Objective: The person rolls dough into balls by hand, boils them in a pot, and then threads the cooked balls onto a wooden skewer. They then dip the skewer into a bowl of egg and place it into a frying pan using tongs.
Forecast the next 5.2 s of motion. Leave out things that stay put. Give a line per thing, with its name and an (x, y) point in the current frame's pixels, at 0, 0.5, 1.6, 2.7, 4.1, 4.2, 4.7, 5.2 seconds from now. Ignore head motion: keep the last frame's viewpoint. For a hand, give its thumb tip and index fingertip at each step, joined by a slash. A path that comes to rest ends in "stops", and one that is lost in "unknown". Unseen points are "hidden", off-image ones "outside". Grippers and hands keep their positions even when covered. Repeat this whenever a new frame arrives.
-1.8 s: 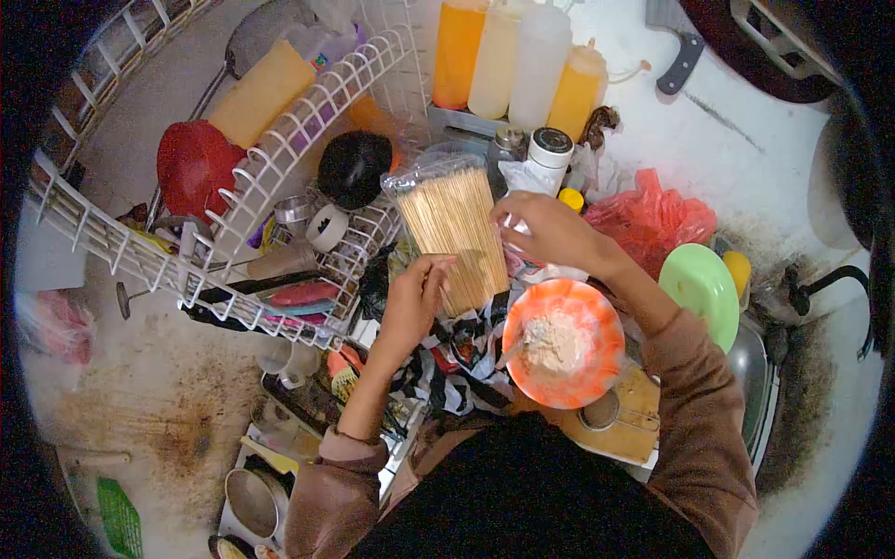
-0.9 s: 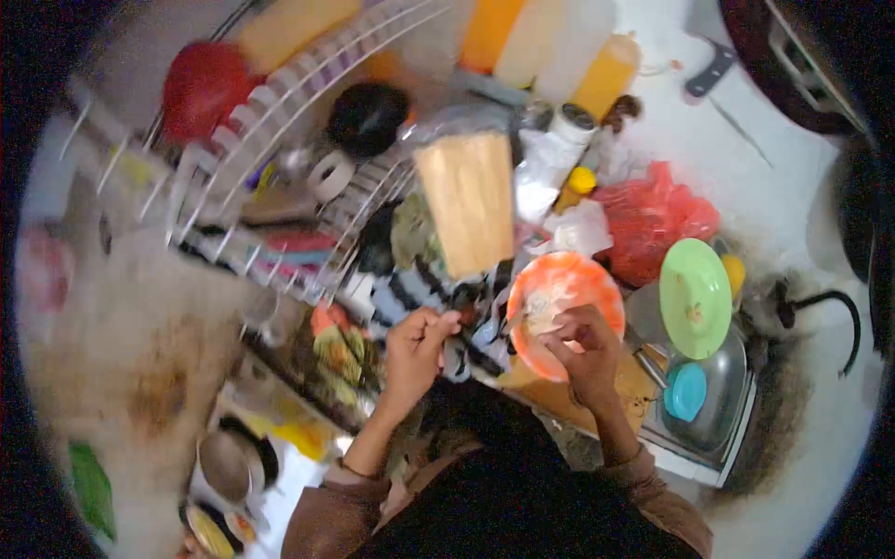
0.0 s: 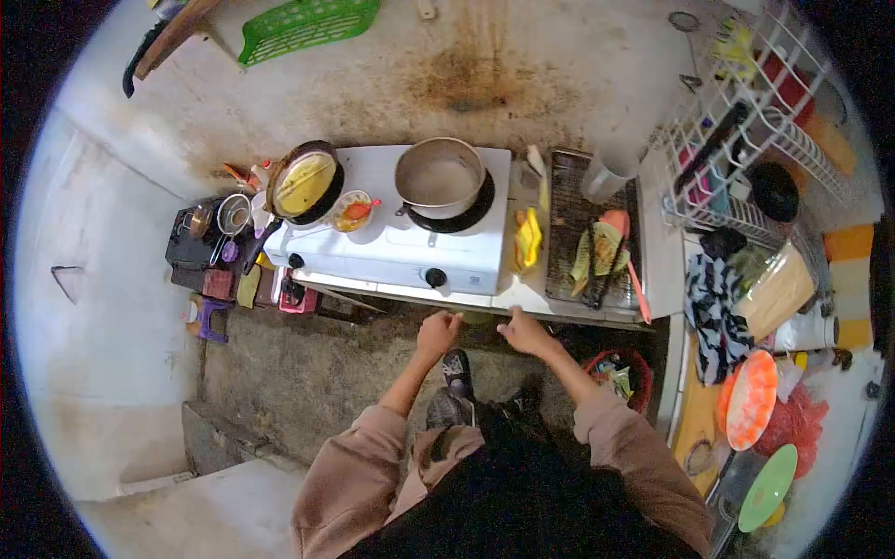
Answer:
black stove knob: (435, 278) (435, 274) (429, 270) (430, 272) (585, 339) (585, 339) (585, 339) hidden
left hand: (462, 314)/(452, 322) (439, 281)/(425, 284) (428, 269)/(439, 287) (442, 284)/(425, 289) (742, 410)/(747, 406) (744, 405)/(749, 402) (743, 402)/(750, 395) (735, 389)/(736, 385)
right hand: (501, 327)/(512, 311) (485, 286)/(502, 267) (489, 293)/(490, 247) (466, 334)/(472, 319) (728, 413)/(732, 408) (727, 414)/(730, 411) (743, 401)/(743, 396) (747, 405)/(749, 401)

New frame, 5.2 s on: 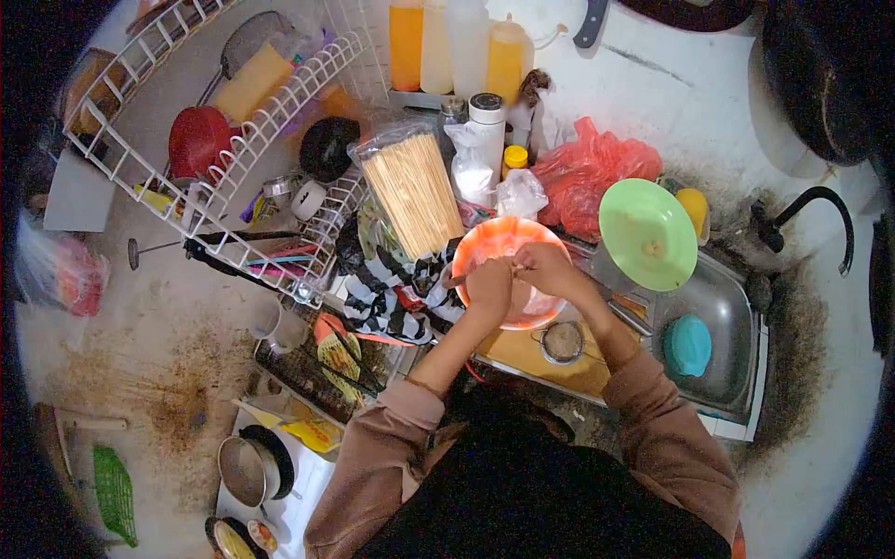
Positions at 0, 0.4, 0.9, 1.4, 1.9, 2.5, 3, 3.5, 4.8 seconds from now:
small white dough ball: hidden hidden hidden (546, 254) (548, 271) (549, 277) (517, 276) (494, 275) (280, 475)
left hand: (503, 275)/(500, 269) (513, 226)/(500, 209) (512, 214)/(531, 202) (506, 247)/(526, 178) unknown
right hand: (518, 274)/(517, 266) (567, 222)/(535, 231) (607, 224)/(579, 188) (579, 256)/(560, 173) (631, 279)/(570, 179) (640, 291)/(571, 184) (588, 248)/(538, 224) (512, 285)/(517, 262) (266, 462)/(281, 477)

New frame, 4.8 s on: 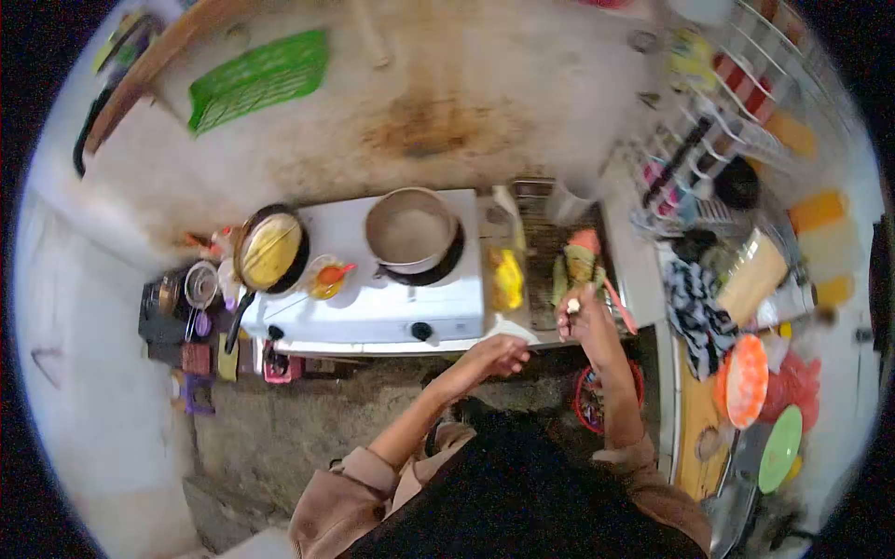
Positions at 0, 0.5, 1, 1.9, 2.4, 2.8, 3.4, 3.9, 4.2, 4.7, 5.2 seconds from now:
small white dough ball: (572, 305) (420, 238) hidden hidden hidden hidden hidden hidden hidden hidden hidden
left hand: (507, 339)/(525, 343) (381, 392)/(379, 400) (382, 416)/(375, 417) (707, 396)/(700, 394) (745, 377)/(736, 385) (769, 344)/(763, 357) (769, 361)/(782, 379) (780, 374)/(788, 377) (779, 384)/(782, 363) (776, 429)/(789, 407) (775, 356)/(773, 350)
right hand: (590, 285)/(561, 305) (420, 236)/(419, 230) (451, 235)/(455, 228) (784, 381)/(779, 382) (771, 355)/(770, 355) (770, 354)/(769, 354) (775, 394)/(776, 389) (771, 380)/(789, 370) (787, 397)/(780, 376) (778, 394)/(782, 367) (754, 384)/(752, 377)

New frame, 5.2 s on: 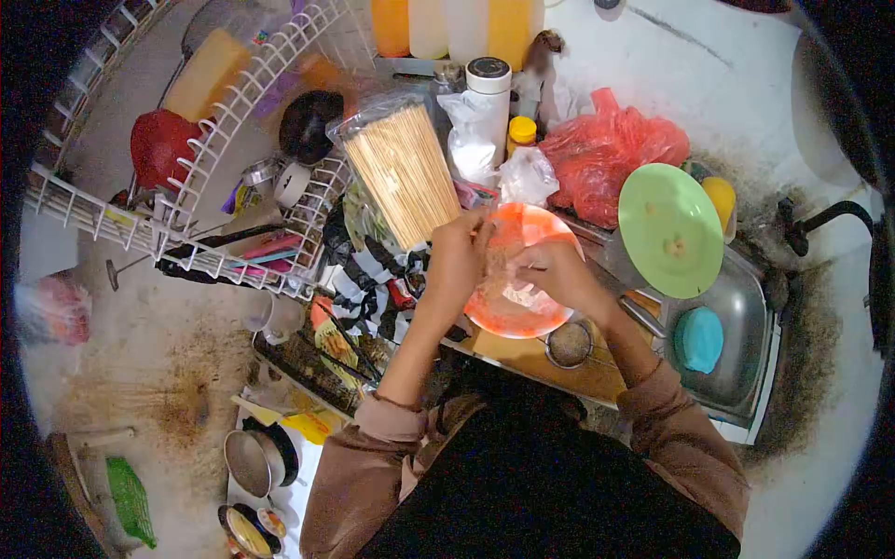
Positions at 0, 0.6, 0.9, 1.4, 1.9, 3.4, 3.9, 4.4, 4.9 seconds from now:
small white dough ball: hidden hidden hidden hidden hidden (563, 267) (548, 286) (536, 302) (525, 315)
left hand: (495, 225)/(490, 218) (507, 276)/(503, 265) (511, 276)/(513, 262) (476, 211)/(520, 201) (519, 206)/(544, 178) (531, 236)/(545, 175) (490, 236)/(524, 173) (516, 238)/(519, 196) (392, 299)/(417, 299)
right hand: (518, 272)/(512, 262) (516, 275)/(515, 269) (543, 277)/(532, 250) (533, 276)/(519, 256) (618, 227)/(569, 174) (549, 246)/(584, 180) (521, 260)/(560, 194) (561, 258)/(517, 224) (549, 281)/(535, 293)

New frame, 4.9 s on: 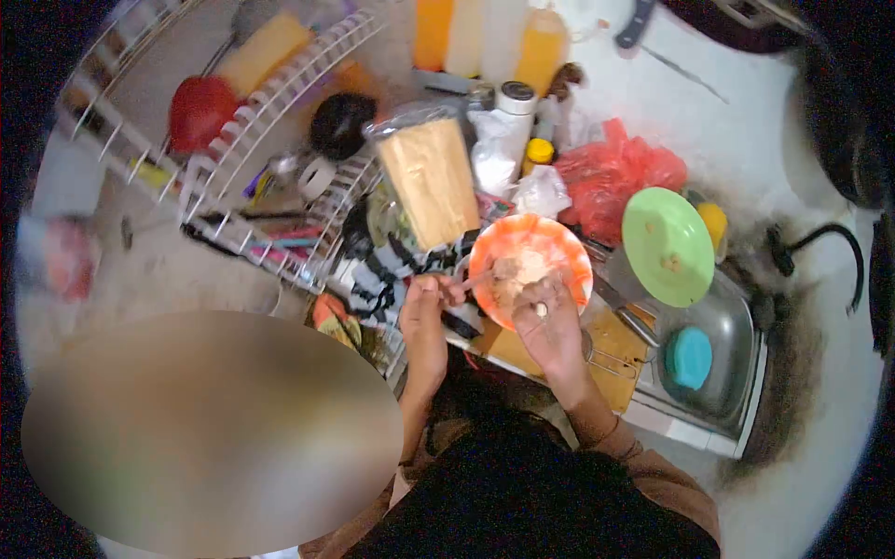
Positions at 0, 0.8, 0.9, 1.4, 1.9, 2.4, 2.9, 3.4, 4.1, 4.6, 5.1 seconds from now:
small white dough ball: (541, 309) (317, 476) (285, 470) hidden hidden hidden hidden hidden hidden hidden hidden
left hand: (427, 282)/(449, 285) (388, 506)/(398, 510) (382, 515)/(393, 519) (369, 523)/(374, 525) (393, 496)/(392, 490) (473, 392)/(474, 376) (505, 300)/(515, 269) (514, 269)/(512, 236) (568, 270)/(573, 241) (601, 266)/(578, 209) (589, 293)/(556, 221)
right hand: (563, 280)/(552, 289) (303, 458)/(306, 476) (274, 449)/(275, 467) (228, 446)/(235, 455) (357, 452)/(356, 456) (513, 374)/(502, 376) (530, 290)/(530, 282) (527, 287)/(527, 276) (568, 280)/(550, 259) (614, 270)/(575, 217) (633, 300)/(583, 210)

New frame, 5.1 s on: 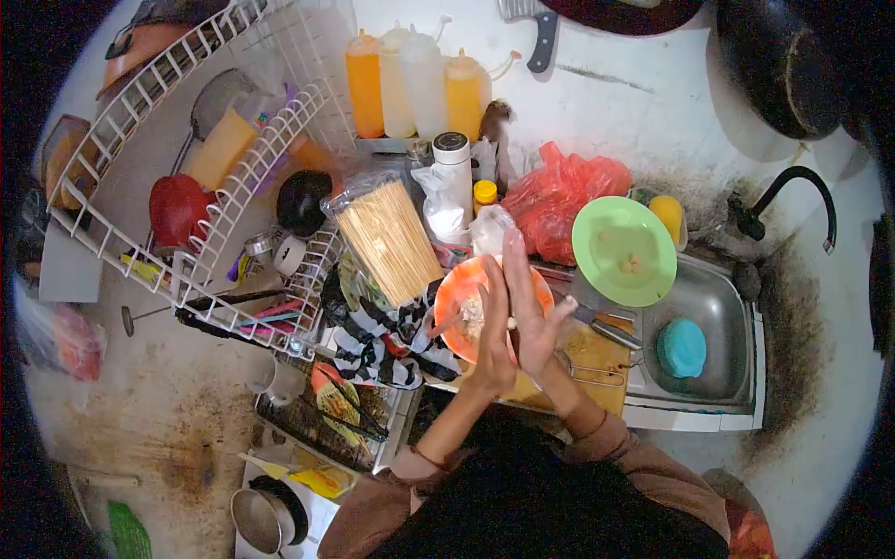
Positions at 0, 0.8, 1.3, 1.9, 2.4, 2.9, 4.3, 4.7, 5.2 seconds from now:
small white dough ball: (512, 323) hidden hidden (505, 361) (513, 352) (485, 375) (256, 530) (263, 528) hidden
left hand: (527, 317)/(486, 259) (526, 371)/(508, 276) (533, 331)/(502, 272) (531, 346)/(481, 283) (478, 334)/(513, 281) (442, 330)/(491, 303) outside outside outside
right hand: (561, 315)/(511, 243) (579, 310)/(527, 246) (541, 332)/(510, 266) (556, 353)/(507, 283) (539, 313)/(508, 295) (492, 384)/(488, 361) (260, 531)/(252, 527) (263, 526)/(257, 525) (277, 534)/(267, 527)

